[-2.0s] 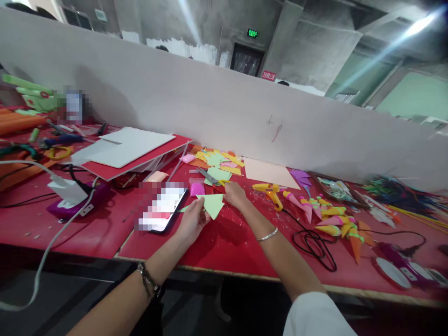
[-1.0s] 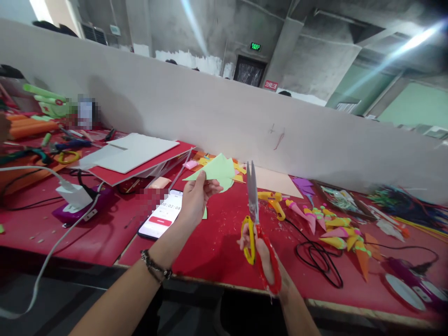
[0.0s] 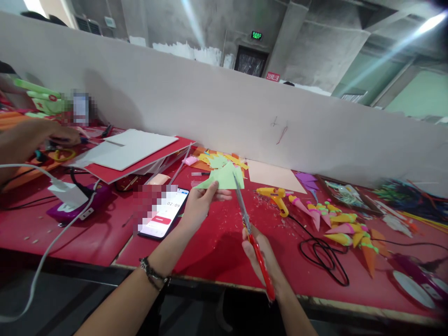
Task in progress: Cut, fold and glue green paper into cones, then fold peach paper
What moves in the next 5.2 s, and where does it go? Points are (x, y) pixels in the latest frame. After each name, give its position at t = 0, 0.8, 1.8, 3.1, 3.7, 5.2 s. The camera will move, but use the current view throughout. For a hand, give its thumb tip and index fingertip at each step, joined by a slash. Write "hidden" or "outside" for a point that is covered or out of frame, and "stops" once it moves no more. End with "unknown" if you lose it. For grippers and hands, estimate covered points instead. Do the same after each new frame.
red and yellow scissors: (247, 231) (242, 232) (243, 233) (237, 241) (249, 222) (250, 228)
green paper piece (cone): (225, 177) (218, 178) (220, 184) hidden (205, 209) (215, 245)
left hand: (220, 182)/(225, 190) (220, 182)/(221, 202) (224, 190)/(222, 188) unknown

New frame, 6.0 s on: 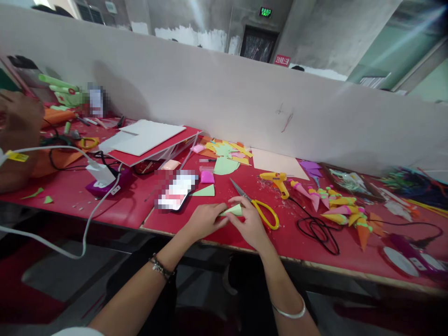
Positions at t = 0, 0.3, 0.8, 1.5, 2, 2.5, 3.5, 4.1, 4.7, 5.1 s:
yellow glue gun: (277, 179) (277, 179) (277, 179) (277, 179) (277, 177) (256, 192) (256, 193) (258, 193) (282, 185) (284, 188)
green paper piece (cone): (234, 211) (235, 209) (235, 206) (227, 198) (214, 189) (222, 193) (223, 193) (224, 193) (224, 193) (227, 196)
left hand: (228, 217)/(225, 214) (228, 213)/(226, 218) (227, 211)/(222, 216) (219, 202)/(216, 206) (209, 194)/(206, 199) (216, 199)/(212, 202) (216, 201)/(212, 197) (217, 200)/(212, 198) (217, 200)/(213, 200) (221, 201)/(221, 209)
right hand: (230, 212)/(226, 212) (234, 213)/(229, 208) (240, 211)/(233, 207) (279, 188)/(286, 182) (266, 190)/(277, 185) (250, 202)/(260, 194) (255, 203)/(262, 194) (261, 204)/(266, 194) (275, 197)/(284, 192) (285, 197)/(297, 190)

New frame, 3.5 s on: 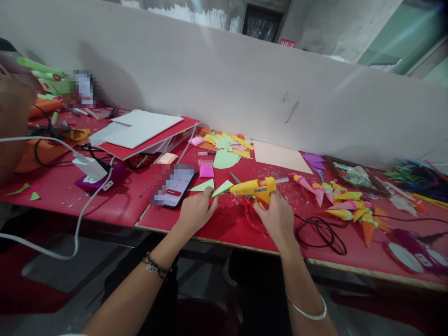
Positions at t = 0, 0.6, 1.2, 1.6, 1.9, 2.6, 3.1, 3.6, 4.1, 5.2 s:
yellow glue gun: (258, 189) (261, 188) (286, 180) (289, 183) (272, 193) (276, 192) (288, 183) stops
green paper piece (cone): (223, 189) (224, 188) (224, 188) (227, 192) (230, 194) (229, 193) (229, 194) (235, 200) (236, 202) (238, 197)
left hand: (216, 197)/(211, 192) (216, 196)/(211, 194) (216, 196)/(212, 196) (220, 197)/(220, 205) (223, 199)/(222, 207) (222, 198)/(222, 208) (222, 198)/(222, 207) (228, 204)/(230, 209) (229, 205)/(228, 214) (227, 205)/(220, 215)
right hand: (257, 199)/(264, 190) (263, 200)/(269, 189) (278, 193)/(287, 187) (288, 192)/(301, 185) (268, 190)/(286, 176) (282, 199)/(284, 195) (295, 192)/(298, 186) (235, 205)/(239, 203) (250, 197)/(245, 198) (240, 202)/(245, 193)

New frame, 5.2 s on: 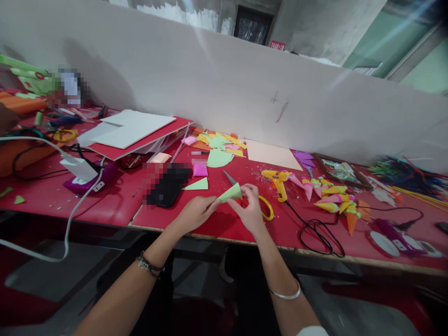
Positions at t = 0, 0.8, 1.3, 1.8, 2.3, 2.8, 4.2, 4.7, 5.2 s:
green paper piece (cone): (231, 193) (232, 196) (227, 202) (227, 202) (225, 202) (224, 200) (205, 190) stops
left hand: (220, 202)/(214, 212) (219, 203)/(211, 214) (221, 211)/(222, 203) (224, 210)/(221, 203) (223, 210)/(220, 204) (221, 208)/(219, 202) (213, 175)/(213, 163) (217, 164)/(216, 160) unknown
right hand: (233, 198)/(238, 190) (244, 194)/(243, 194) (223, 207)/(223, 208) (239, 197)/(235, 201) (229, 201)/(229, 205) (232, 201)/(228, 198) (249, 210)/(251, 199) (249, 209)/(250, 202) (248, 203)/(247, 197)

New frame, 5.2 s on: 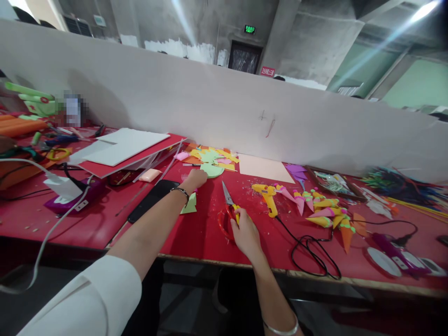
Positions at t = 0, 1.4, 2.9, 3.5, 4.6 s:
red and yellow scissors: (232, 207) (220, 182) stops
green paper sheet: hidden (200, 199) (221, 229) stops
right hand: (234, 220)/(234, 213) (221, 212)/(220, 212) (240, 244)/(241, 248) (235, 243)/(234, 242) (229, 242)/(229, 241)

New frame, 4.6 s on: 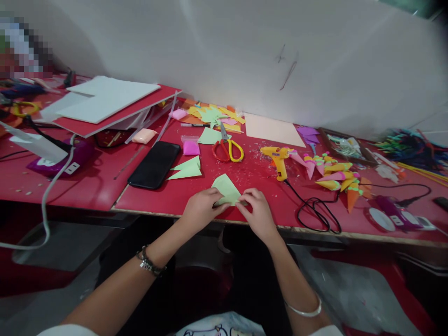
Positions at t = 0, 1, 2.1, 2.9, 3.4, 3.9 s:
left hand: (228, 205)/(222, 204) (222, 198)/(210, 203) (224, 200)/(209, 198) (213, 197)/(206, 196) (210, 196)/(207, 192) (204, 207)/(226, 203)
right hand: (238, 204)/(237, 203) (240, 198)/(241, 201) (241, 196)/(241, 201) (227, 194)/(240, 195) (245, 196)/(245, 197) (248, 197)/(244, 195)

